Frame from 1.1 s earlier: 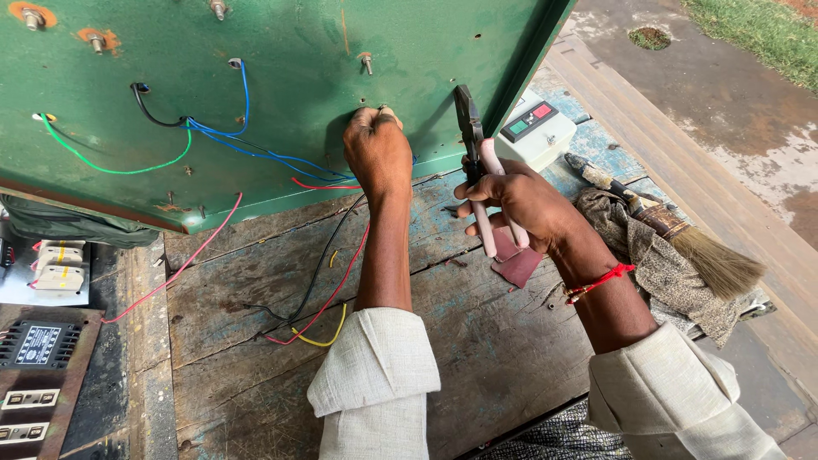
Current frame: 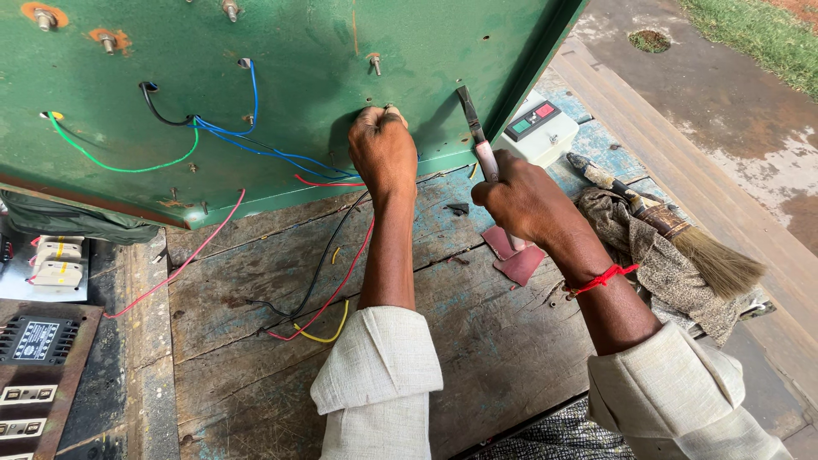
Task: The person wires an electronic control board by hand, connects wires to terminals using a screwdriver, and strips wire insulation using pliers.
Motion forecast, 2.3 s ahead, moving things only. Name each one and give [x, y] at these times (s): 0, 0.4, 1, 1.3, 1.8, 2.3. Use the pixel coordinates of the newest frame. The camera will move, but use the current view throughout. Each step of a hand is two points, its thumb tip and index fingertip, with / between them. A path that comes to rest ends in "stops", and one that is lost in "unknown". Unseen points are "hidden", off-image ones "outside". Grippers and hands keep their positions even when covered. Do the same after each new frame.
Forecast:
right hand: [478, 193]/[493, 181] [485, 190]/[483, 179] [474, 192]/[470, 176] [472, 191]/[470, 177] [501, 178]/[457, 163] [474, 195]/[484, 183]

